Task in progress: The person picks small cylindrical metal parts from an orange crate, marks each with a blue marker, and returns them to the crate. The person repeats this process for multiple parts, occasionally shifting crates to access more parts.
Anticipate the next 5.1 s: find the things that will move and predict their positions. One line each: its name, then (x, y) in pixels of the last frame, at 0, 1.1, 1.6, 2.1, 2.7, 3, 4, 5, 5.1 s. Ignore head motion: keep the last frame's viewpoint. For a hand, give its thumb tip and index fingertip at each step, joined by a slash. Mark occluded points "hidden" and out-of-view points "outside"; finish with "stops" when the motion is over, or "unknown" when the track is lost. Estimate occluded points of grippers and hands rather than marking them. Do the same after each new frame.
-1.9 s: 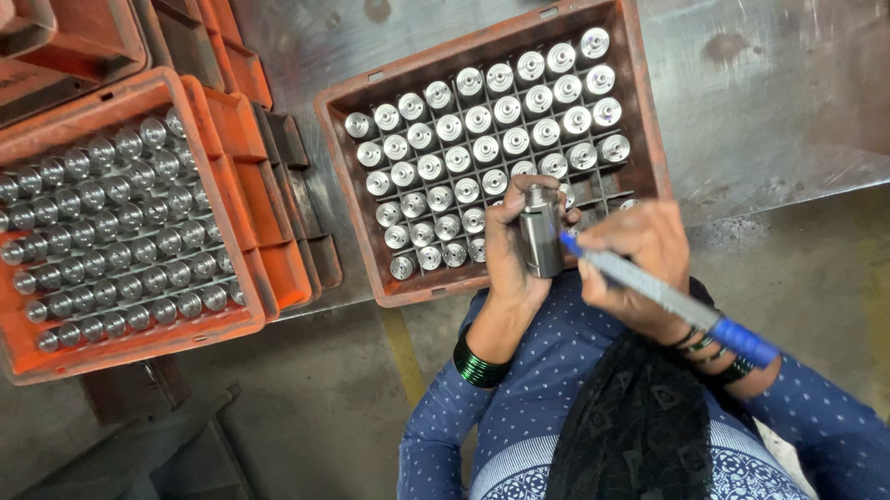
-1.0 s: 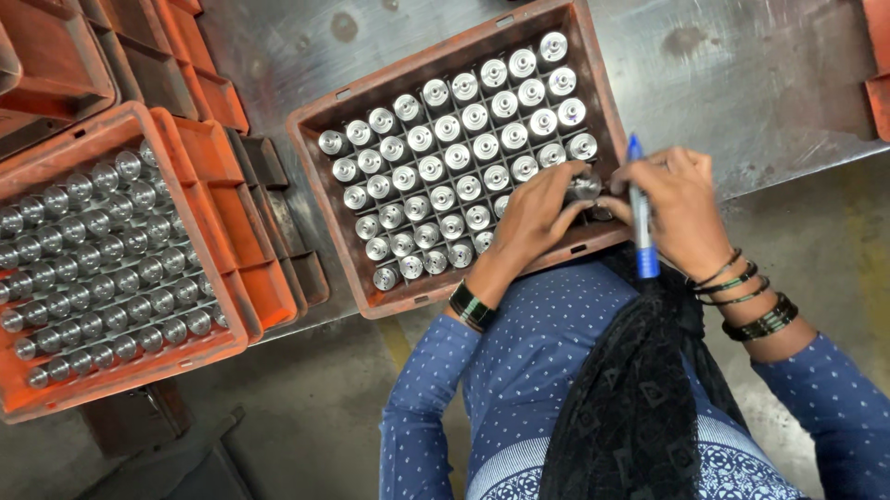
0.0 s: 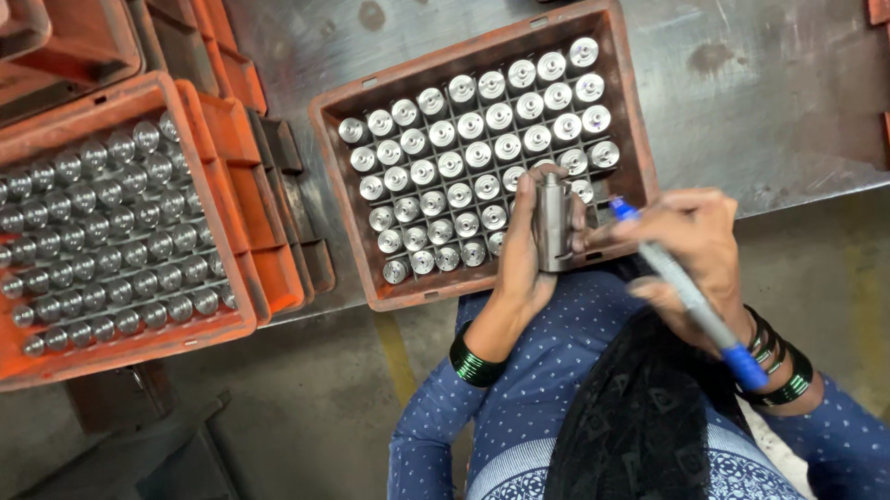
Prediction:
blue and grey marker: (687, 292) (690, 290) (797, 240) (695, 221) (632, 204) (656, 199) (655, 319) (736, 249) (715, 246)
cylindrical metal part: (553, 222) (550, 235) (614, 182) stops
cylindrical metal part: hidden hidden hidden hidden (573, 232) (529, 226) (534, 245) (620, 212) (620, 212)
left hand: (523, 180)/(566, 181) (515, 186)/(550, 194) (630, 198)/(613, 163) (553, 222)/(557, 185) (550, 265)/(526, 227) (508, 190)/(527, 178) (499, 197)/(537, 195) (560, 221)/(545, 194) (519, 245)/(524, 214)
right hand: (608, 290)/(635, 235) (594, 253)/(608, 245) (699, 202)/(724, 191) (651, 195)/(664, 181) (608, 208)/(617, 179) (608, 193)/(631, 149) (574, 274)/(589, 265) (661, 205)/(696, 194) (653, 207)/(687, 192)

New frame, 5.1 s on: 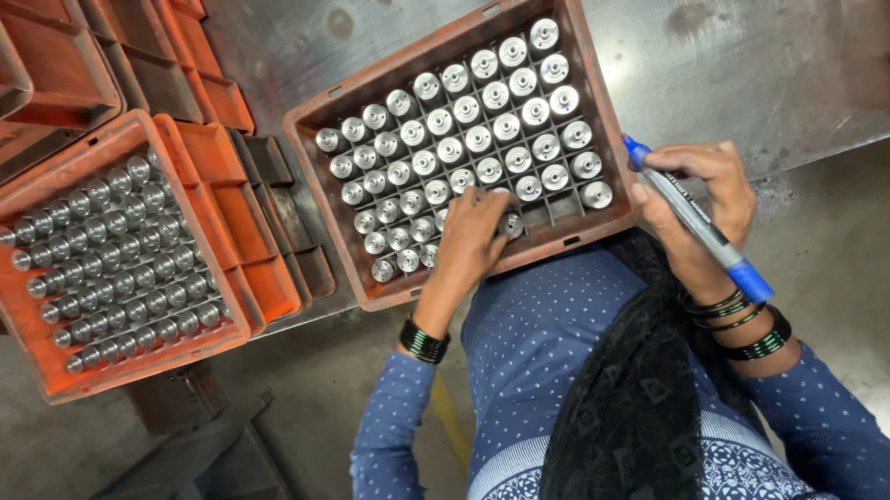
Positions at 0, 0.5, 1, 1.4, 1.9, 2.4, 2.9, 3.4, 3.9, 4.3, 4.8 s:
blue and grey marker: (697, 219) (681, 213) (617, 282) (607, 300) (632, 272) (739, 206) (574, 219) (617, 209) (635, 249) (616, 286) (619, 256)
cylindrical metal part: (510, 225) (475, 235) (491, 227) (510, 220) (524, 221) (567, 206) (544, 209) (569, 208) (563, 204) stops
cylindrical metal part: hidden hidden hidden hidden hidden (486, 235) (486, 234) (485, 239) (502, 213) (512, 219) (514, 222)
left hand: (511, 234)/(513, 202) (464, 271)/(435, 219) (463, 197)/(481, 188) (492, 189)/(505, 181) (489, 181)/(517, 180) (590, 209)/(577, 182) (501, 243)/(475, 205) (452, 242)/(455, 216) (478, 180)/(499, 173) (494, 184)/(513, 176) (480, 182)/(516, 184)
right hand: (631, 185)/(663, 166) (616, 180)/(643, 161) (541, 263)/(547, 244) (537, 266)/(544, 251) (557, 244)/(568, 230) (635, 176)/(669, 157) (545, 223)/(549, 192) (573, 223)/(594, 185) (557, 235)/(567, 213) (544, 251)/(548, 236) (552, 235)/(554, 223)

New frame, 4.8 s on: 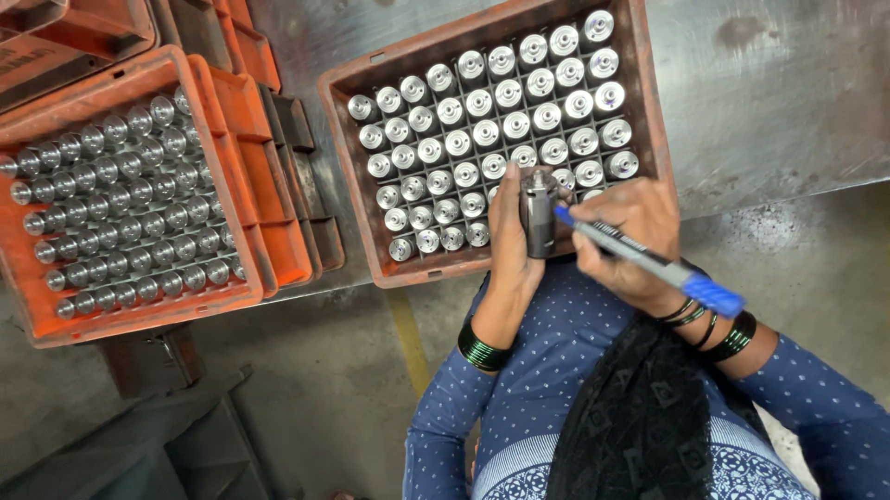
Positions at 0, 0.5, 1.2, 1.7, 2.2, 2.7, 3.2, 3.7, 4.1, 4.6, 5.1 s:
blue and grey marker: (647, 260) (713, 220) (545, 216) (653, 210) (670, 237) (639, 263) (632, 294) (695, 244) (694, 220) (691, 224) (674, 253)
cylindrical metal part: (540, 215) (545, 219) (537, 218) (565, 210) stops
cylindrical metal part: (477, 233) (477, 233) (477, 230) (469, 215) (513, 207) (517, 223) (513, 211) (525, 216) (536, 217) stops
cylindrical metal part: (452, 237) (452, 237) (452, 237) (452, 237) (452, 237) (452, 237) (452, 237) (452, 237) (452, 237) (443, 234) (494, 221)
left hand: (507, 172)/(543, 178) (566, 213)/(551, 194) (493, 237)/(472, 200) (430, 186)/(467, 165) (476, 172)/(516, 167) (489, 174)/(524, 178) (475, 166)/(518, 165) (526, 192)/(515, 186) (483, 227)/(454, 210) (459, 241)/(429, 204) (470, 186)/(496, 180)
right hand: (579, 232)/(584, 219) (629, 192)/(648, 174) (529, 225)/(530, 196) (605, 201)/(621, 163) (598, 217)/(611, 193) (556, 235)/(565, 218) (557, 249)/(566, 233) (600, 210)/(620, 192) (610, 193)/(629, 172) (608, 203)/(627, 182) (595, 232)/(610, 212)

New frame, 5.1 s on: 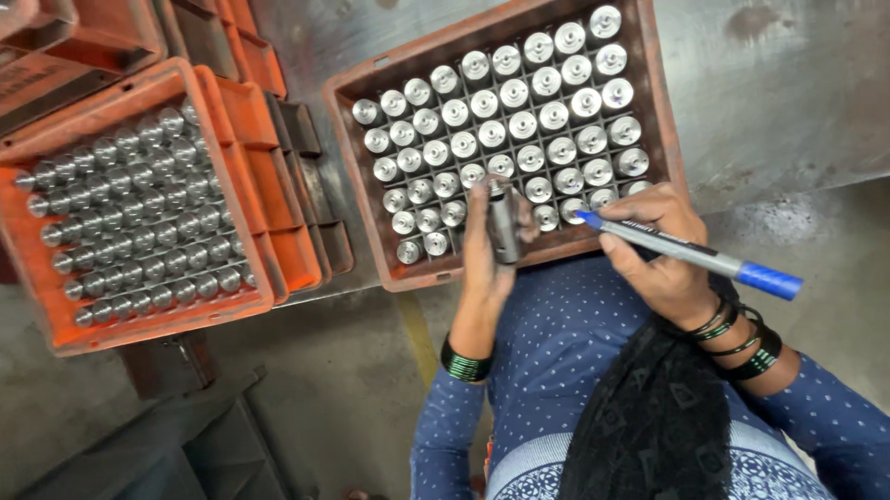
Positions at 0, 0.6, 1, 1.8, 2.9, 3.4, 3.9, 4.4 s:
blue and grey marker: (687, 251) (652, 266) (632, 289) (644, 275) (669, 228) (640, 280) (652, 282) (641, 291)
cylindrical metal part: (502, 222) (513, 233) (521, 234) (514, 231) (518, 225) stops
cylindrical metal part: (435, 244) (435, 244) (435, 244) (435, 244) (430, 250) (512, 225) (529, 232) (526, 231)
left hand: (477, 187)/(504, 180) (477, 190)/(518, 192) (487, 186)/(519, 188) (488, 196)/(500, 198) (401, 254)/(390, 228) (485, 188)/(497, 182) (497, 187)/(514, 193) (488, 185)/(525, 187)
right hand: (605, 232)/(620, 211) (572, 253)/(586, 232) (556, 263)/(567, 250) (568, 258)/(582, 245) (586, 222)/(605, 201) (558, 259)/(573, 241) (568, 252)/(576, 241) (566, 256)/(573, 243)

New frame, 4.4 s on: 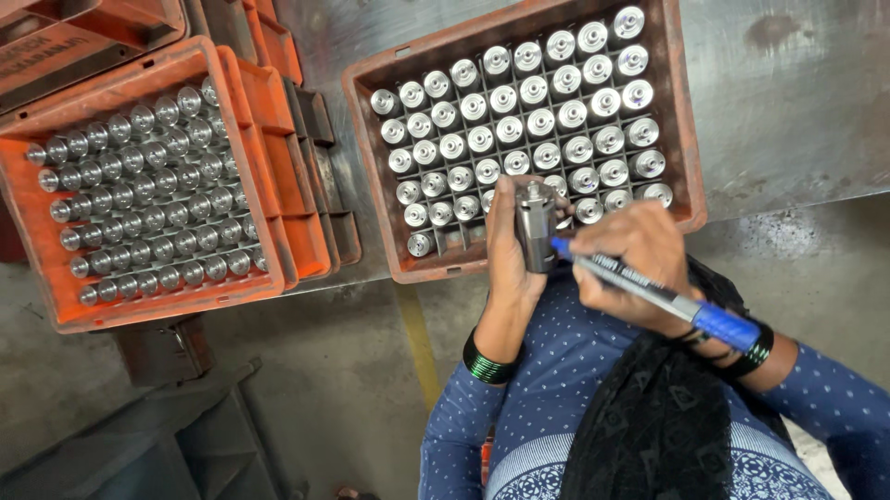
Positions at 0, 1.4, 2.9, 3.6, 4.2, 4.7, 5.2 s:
blue and grey marker: (654, 292) (667, 194) (667, 249) (709, 250) (670, 190) (676, 188) (678, 187)
cylindrical metal part: (537, 229) (501, 231) hidden hidden hidden hidden hidden
cylindrical metal part: (419, 244) (417, 243) (539, 207) (539, 216) (538, 238) (535, 239) (550, 212)
left hand: (501, 181)/(538, 185) (424, 243)/(408, 223) (514, 166)/(544, 166) (513, 173)/(547, 179) (512, 184)/(542, 195) (514, 183)/(547, 195) (533, 185)/(547, 169)
right hand: (579, 255)/(587, 242) (610, 188)/(624, 176) (582, 227)/(598, 211) (617, 228)/(637, 209) (637, 180)/(643, 156) stops

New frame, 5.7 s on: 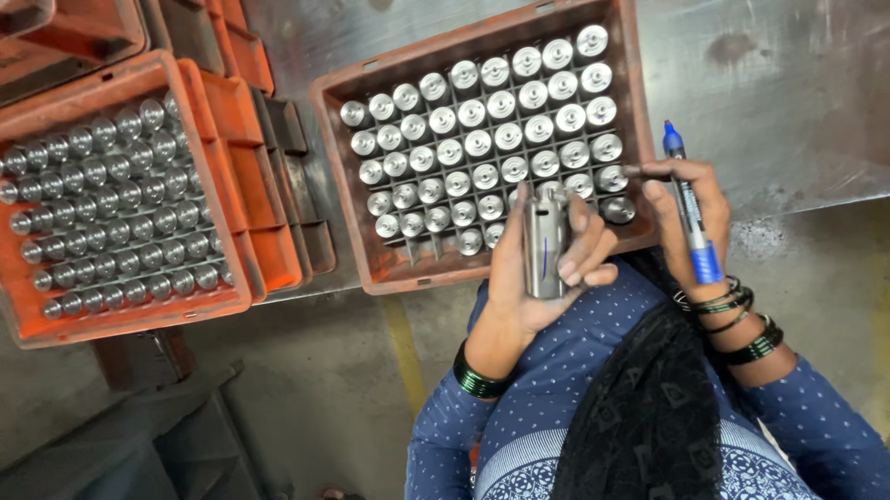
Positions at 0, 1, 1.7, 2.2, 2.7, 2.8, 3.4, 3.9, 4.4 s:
blue and grey marker: (688, 203) (809, 165) (878, 158) outside outside outside (478, 193) (355, 170) (326, 171)
cylindrical metal part: (545, 244) (709, 246) (760, 218) hidden hidden hidden hidden hidden hidden
left hand: (516, 179)/(577, 227) (641, 170)/(758, 175) (659, 202)/(702, 208) (532, 202)/(550, 200) (499, 201)/(513, 195) (493, 198)/(502, 188) (381, 248)/(358, 243) (351, 256)/(315, 256) (344, 260)/(311, 252)
right hand: (646, 184)/(655, 168) (719, 229)/(747, 162) (780, 195)/(831, 134) unknown

